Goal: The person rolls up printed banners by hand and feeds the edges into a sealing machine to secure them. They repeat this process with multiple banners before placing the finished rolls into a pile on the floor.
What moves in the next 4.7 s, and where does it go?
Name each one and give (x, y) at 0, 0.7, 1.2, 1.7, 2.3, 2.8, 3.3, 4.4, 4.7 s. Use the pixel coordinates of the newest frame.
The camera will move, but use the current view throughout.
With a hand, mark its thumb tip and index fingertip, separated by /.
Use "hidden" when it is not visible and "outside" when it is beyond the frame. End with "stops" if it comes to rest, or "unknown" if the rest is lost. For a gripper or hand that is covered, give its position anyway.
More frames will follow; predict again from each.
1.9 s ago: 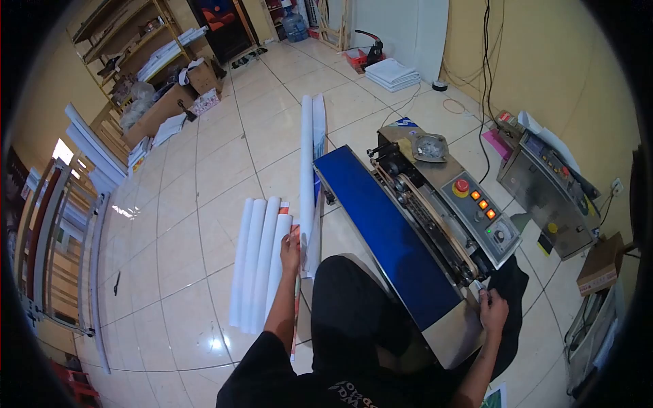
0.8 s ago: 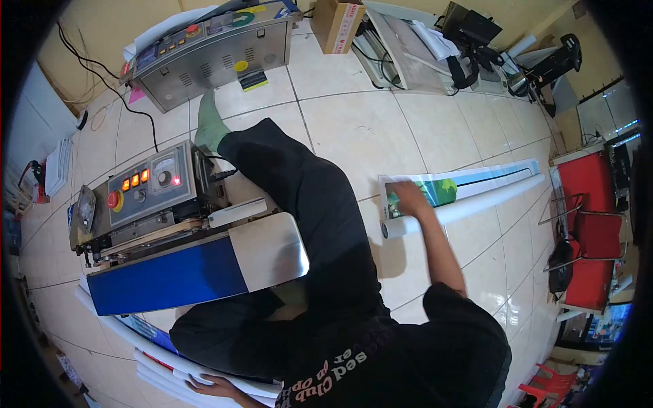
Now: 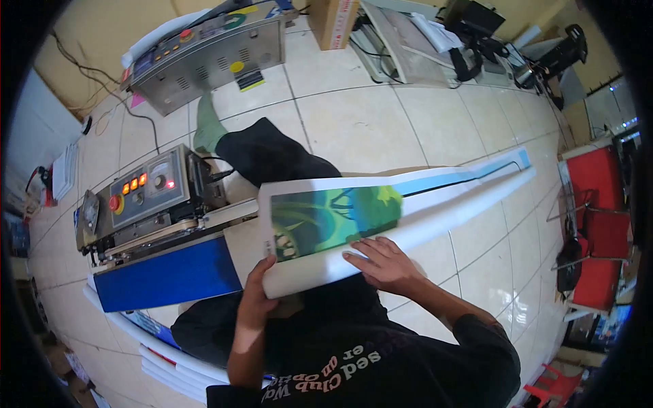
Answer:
rolled white banner with green and blue print: (408, 216) (448, 191) (459, 175) (443, 160) (427, 203) (436, 224) (354, 223) (323, 252) (326, 245)
left hand: (272, 260)/(284, 251) (350, 176)/(353, 185) (340, 212)/(343, 208) (383, 210)/(372, 202) (319, 236)/(324, 235) (305, 263)/(315, 269) (208, 252)/(218, 251) (214, 254)/(212, 243) (216, 248)/(218, 246)
right hand: (368, 275)/(348, 255) (452, 210)/(452, 192) (425, 180)/(432, 170) (408, 185)/(401, 165) (389, 256)/(381, 231) (470, 197)/(478, 201) (445, 199)/(433, 191) (226, 255)/(221, 245) (232, 248)/(234, 244)

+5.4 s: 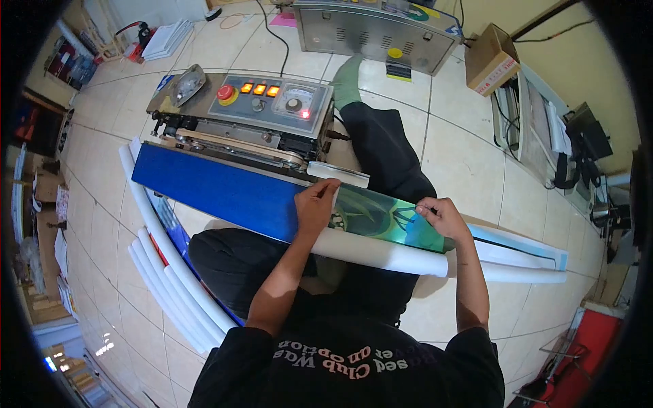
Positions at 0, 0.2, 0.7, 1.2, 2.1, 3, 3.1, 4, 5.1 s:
rolled white banner with green and blue print: (441, 247) (436, 244) (427, 242) (403, 234) (403, 228) (389, 225) (385, 224) (354, 219) (318, 210)
left hand: (336, 183)/(336, 180) (338, 177)/(333, 173) (318, 185)/(312, 189) (283, 172)/(270, 178) (324, 214)/(318, 209) (263, 185)/(234, 169) (259, 184)/(230, 169) (227, 170)/(204, 164) (203, 166)/(181, 160)
right hand: (418, 210)/(419, 210) (417, 206)/(420, 208) (410, 199)/(413, 204) (370, 184)/(372, 187) (339, 177)/(366, 182) (430, 200)/(430, 197) (431, 200)/(431, 198) (416, 197)/(416, 197) (425, 201)/(426, 200)

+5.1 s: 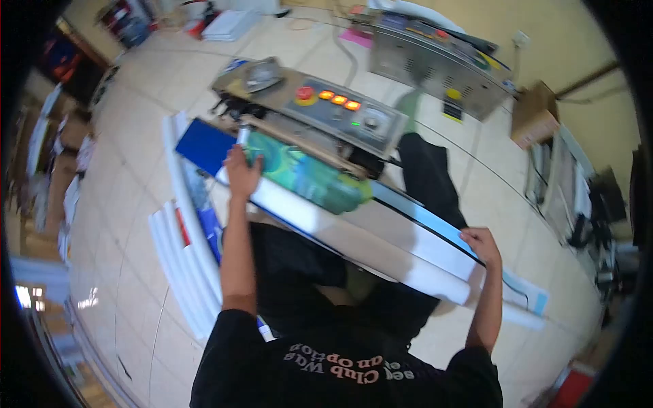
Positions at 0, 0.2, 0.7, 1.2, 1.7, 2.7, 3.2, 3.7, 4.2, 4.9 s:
rolled white banner with green and blue print: (367, 226) (384, 231) (372, 229) (345, 211) (330, 206) (332, 211) (327, 208) (327, 207) (315, 197) (306, 195)
left hand: (260, 157)/(236, 145) (253, 154)/(234, 142) (244, 150)/(225, 139) (236, 144)/(219, 135) (223, 138)/(213, 133) (299, 204)/(297, 189) (408, 263)/(402, 247) (397, 254)/(392, 239) (385, 247)/(380, 232) (410, 257)/(407, 247)
right hand: (461, 237)/(462, 236) (466, 241)/(464, 239) (460, 232)/(460, 235) (451, 227)/(452, 232) (441, 223)/(446, 228) (446, 225)/(452, 228) (435, 218)/(440, 223) (460, 234)/(460, 231) (449, 224)/(452, 232) (434, 216)/(437, 222)

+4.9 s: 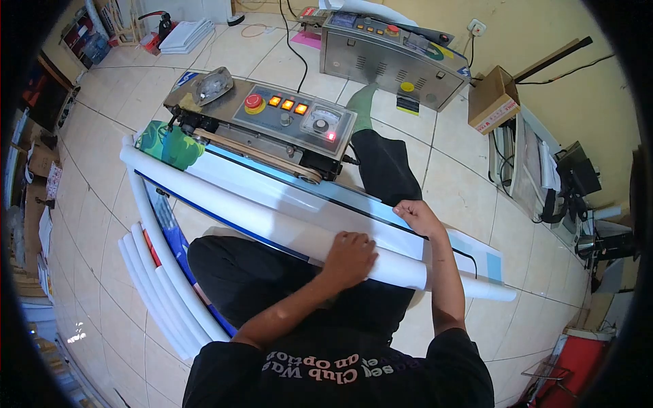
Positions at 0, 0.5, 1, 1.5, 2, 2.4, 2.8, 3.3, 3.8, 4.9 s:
rolled white banner with green and blue print: (263, 204) (260, 198) (251, 199) (246, 195) (235, 193) (237, 194) (231, 191) (223, 185) (223, 186) (217, 184)
left hand: (375, 254)/(370, 244) (370, 260)/(363, 248) (353, 248)/(348, 235) (339, 245)/(335, 234) (366, 271)/(358, 247) (354, 262)/(348, 238) (344, 252)/(334, 232) (390, 268)/(385, 253) (380, 267)/(375, 249) (345, 251)/(341, 235)
right hand: (395, 210)/(398, 216) (401, 216)/(401, 214) (415, 220)/(417, 224) (400, 215)/(405, 221) (388, 209)/(389, 210) (427, 225)/(426, 224) (416, 220)/(416, 223) (406, 216)/(406, 218) (423, 226)/(422, 220) (435, 230)/(433, 228)

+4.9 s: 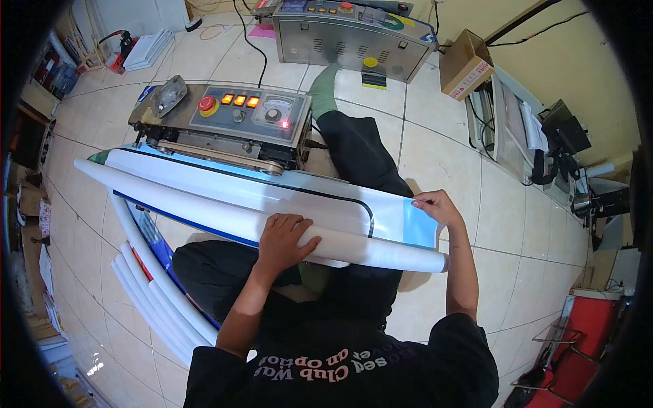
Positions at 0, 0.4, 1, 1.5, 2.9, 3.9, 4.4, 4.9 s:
rolled white banner with green and blue print: (182, 191) (176, 187) (173, 189) (168, 187) (152, 187) (137, 180) (128, 181) (120, 181)
left hand: (316, 239)/(310, 223) (300, 236)/(294, 220) (277, 230)/(272, 215) (261, 221)/(257, 212) (359, 267)/(345, 239) (326, 253)/(333, 241) (310, 261)/(316, 243) (293, 244)/(300, 232)
right hand: (414, 205)/(412, 203) (416, 203)/(414, 205) (421, 204)/(419, 202) (410, 200)/(406, 202) (369, 193)/(374, 198) (334, 185)/(340, 184) (315, 180)/(321, 175) (305, 177)/(311, 175)

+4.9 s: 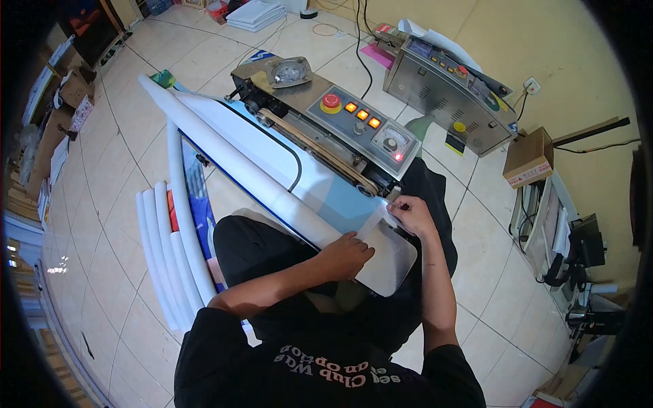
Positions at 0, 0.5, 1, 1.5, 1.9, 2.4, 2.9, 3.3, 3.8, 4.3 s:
rolled white banner with green and blue print: (207, 124) (196, 123) (178, 119) (167, 114) (164, 110) (161, 104) (160, 104) (154, 105) (146, 109) (145, 108)
left hand: (357, 261)/(368, 253) (343, 247)/(350, 237) (321, 246)/(325, 230) (308, 228)/(317, 215) (296, 224)/(305, 207) (277, 218)/(276, 185) (264, 204)/(265, 173) (255, 196)/(255, 166) (244, 187)/(245, 158) (236, 178)/(234, 148)
right hand: (390, 207)/(393, 208) (393, 212)/(396, 211) (394, 209)/(397, 211) (394, 208)/(400, 212) (395, 208)/(400, 213) (395, 208)/(399, 211) (393, 208)/(400, 213) (397, 209)/(398, 209) (450, 180)/(446, 181) (328, 63)/(326, 67)

